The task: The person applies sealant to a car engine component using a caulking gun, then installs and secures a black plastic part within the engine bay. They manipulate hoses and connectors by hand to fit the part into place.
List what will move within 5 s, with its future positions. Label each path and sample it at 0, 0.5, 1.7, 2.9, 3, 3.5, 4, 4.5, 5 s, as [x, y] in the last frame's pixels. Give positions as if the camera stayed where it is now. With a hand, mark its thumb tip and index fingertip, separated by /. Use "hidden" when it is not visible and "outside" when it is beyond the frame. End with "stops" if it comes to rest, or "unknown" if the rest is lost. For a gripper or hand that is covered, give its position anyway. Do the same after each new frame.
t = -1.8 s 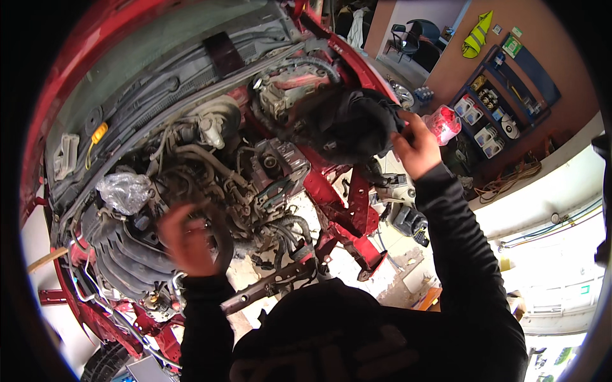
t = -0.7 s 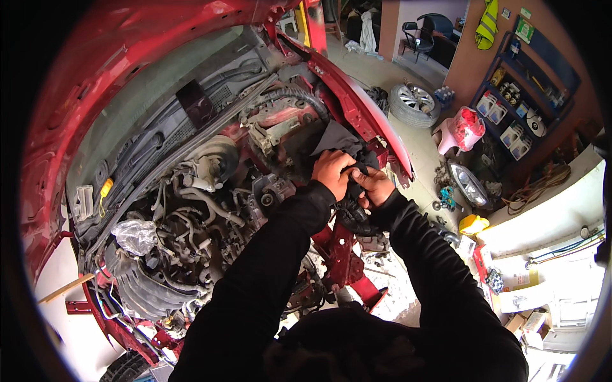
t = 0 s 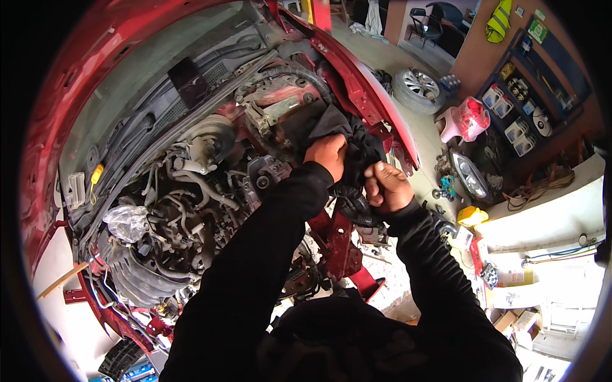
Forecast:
black cloth: [350, 141] [344, 130] [329, 146] stops
left hand: [347, 147]/[342, 147] [366, 142]/[362, 143] [141, 244]/[137, 240] [150, 243]/[140, 236] [150, 243]/[140, 236] [149, 242]/[139, 236] [148, 244]/[138, 236] [142, 247]/[136, 239] [141, 247]/[135, 239]
right hand: [378, 162]/[365, 171] [369, 179]/[365, 178] [232, 211]/[242, 196] [215, 197]/[227, 189] [215, 197]/[227, 189] [211, 202]/[222, 193] [215, 199]/[224, 192] [208, 206]/[218, 199] [206, 205]/[220, 206]

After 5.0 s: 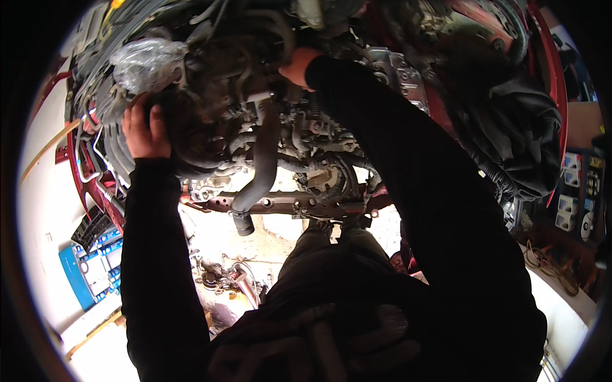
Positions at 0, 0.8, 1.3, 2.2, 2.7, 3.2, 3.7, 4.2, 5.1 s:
left hand: [156, 105]/[150, 91] [319, 140]/[319, 135] [316, 121]/[330, 119] [318, 125]/[321, 119] [318, 125]/[319, 118] [316, 126]/[315, 118] [318, 127]/[316, 118] [318, 128]/[314, 118] [351, 164]/[343, 134]
right hand: [278, 69]/[296, 78] [294, 60]/[306, 65] [299, 61]/[307, 65] [298, 67]/[312, 63] [290, 71]/[311, 69] [290, 75]/[308, 69] [285, 81]/[305, 74] [287, 80]/[305, 72] [405, 128]/[411, 127]

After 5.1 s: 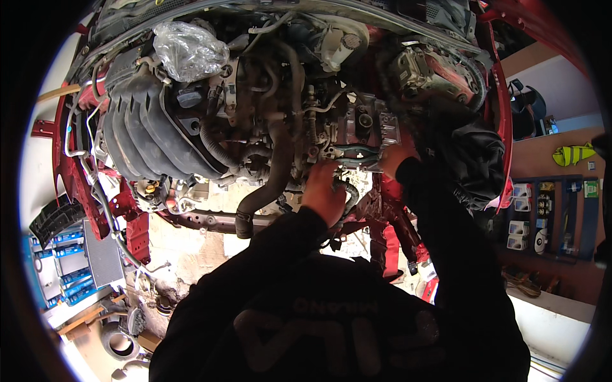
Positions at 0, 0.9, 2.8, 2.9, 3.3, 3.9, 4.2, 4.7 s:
teal-handled pliers: [356, 153] [335, 138] [322, 132] [324, 129] [325, 127] [327, 125] [329, 127] [332, 126]
left hand: [339, 185]/[336, 159] [327, 150]/[330, 160] [311, 129]/[327, 128] [314, 131]/[325, 133] [320, 121]/[337, 118] [318, 124]/[347, 121] [318, 127]/[347, 122] [322, 120]/[355, 119]
right hand: [381, 161]/[385, 160] [336, 142]/[344, 141] [318, 147]/[323, 134] [314, 153]/[330, 138] [331, 151]/[333, 146] [335, 143]/[344, 125] [335, 145]/[344, 127] [342, 141]/[346, 120]

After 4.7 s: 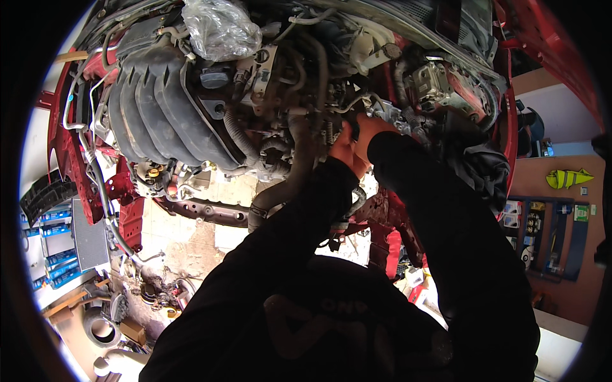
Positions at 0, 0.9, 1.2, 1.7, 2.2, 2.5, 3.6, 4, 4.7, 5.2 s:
teal-handled pliers: [352, 128] [359, 131] [357, 138] [357, 137] [350, 152] [352, 155] [342, 151] [342, 148] [353, 143] [356, 144]
left hand: [341, 121]/[372, 124] [345, 122]/[363, 127] [344, 128]/[363, 133] [344, 130]/[365, 135] [346, 141]/[363, 145] [353, 150]/[358, 145] [339, 143]/[348, 145] [333, 141]/[349, 143] [346, 140]/[368, 142] [347, 137]/[357, 148]
right hand: [358, 144]/[363, 124] [369, 146]/[359, 128] [363, 153]/[358, 135] [365, 156]/[363, 130] [350, 165]/[359, 158] [352, 168]/[358, 162] [347, 175]/[355, 166] [345, 169]/[352, 157] [358, 159]/[362, 141] [364, 160]/[361, 139]

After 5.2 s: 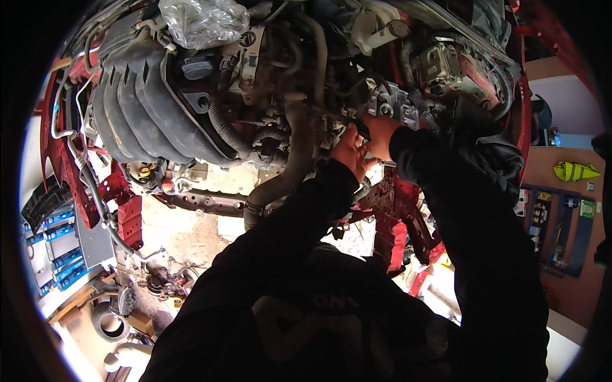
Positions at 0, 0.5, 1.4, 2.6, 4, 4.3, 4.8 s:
teal-handled pliers: [360, 129] [357, 130] [352, 137] [343, 147] [336, 147] stops
left hand: [350, 123]/[361, 134] [346, 120]/[360, 128] [343, 127]/[358, 136] [336, 136]/[352, 139] [328, 137]/[343, 142] [330, 136]/[346, 142] [331, 137]/[354, 143]
right hand: [369, 146]/[365, 124] [363, 151]/[365, 136] [357, 157]/[363, 138] [343, 161]/[354, 147] [335, 159]/[350, 151] [338, 161]/[351, 148] [337, 166]/[350, 152]

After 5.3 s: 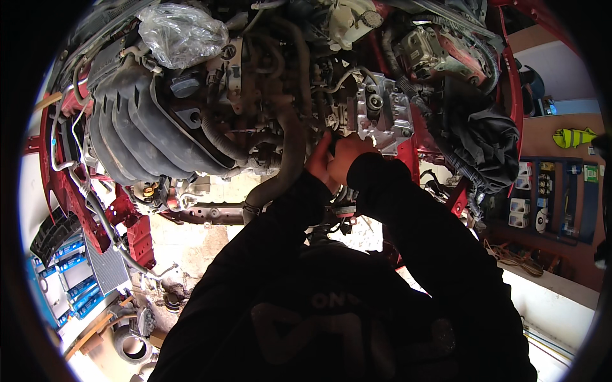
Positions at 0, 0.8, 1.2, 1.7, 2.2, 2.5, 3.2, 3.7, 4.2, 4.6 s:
teal-handled pliers: [333, 142] [331, 151] [334, 155] [332, 140] [331, 141] [333, 143] [333, 148] [332, 142] stops
left hand: [325, 134]/[351, 138] [328, 142]/[343, 143] [335, 150]/[349, 151] [332, 152]/[345, 144] [324, 144]/[343, 140] [326, 142]/[349, 139] [324, 151]/[308, 128] [333, 146]/[311, 122] [334, 143]/[319, 128] [330, 143]/[320, 129]
right hand: [334, 162]/[346, 153] [329, 169]/[343, 159] [338, 180]/[346, 159] [334, 176]/[346, 158] [332, 160]/[344, 147] [332, 163]/[341, 147] [342, 167]/[341, 151] [335, 167]/[335, 152] stops

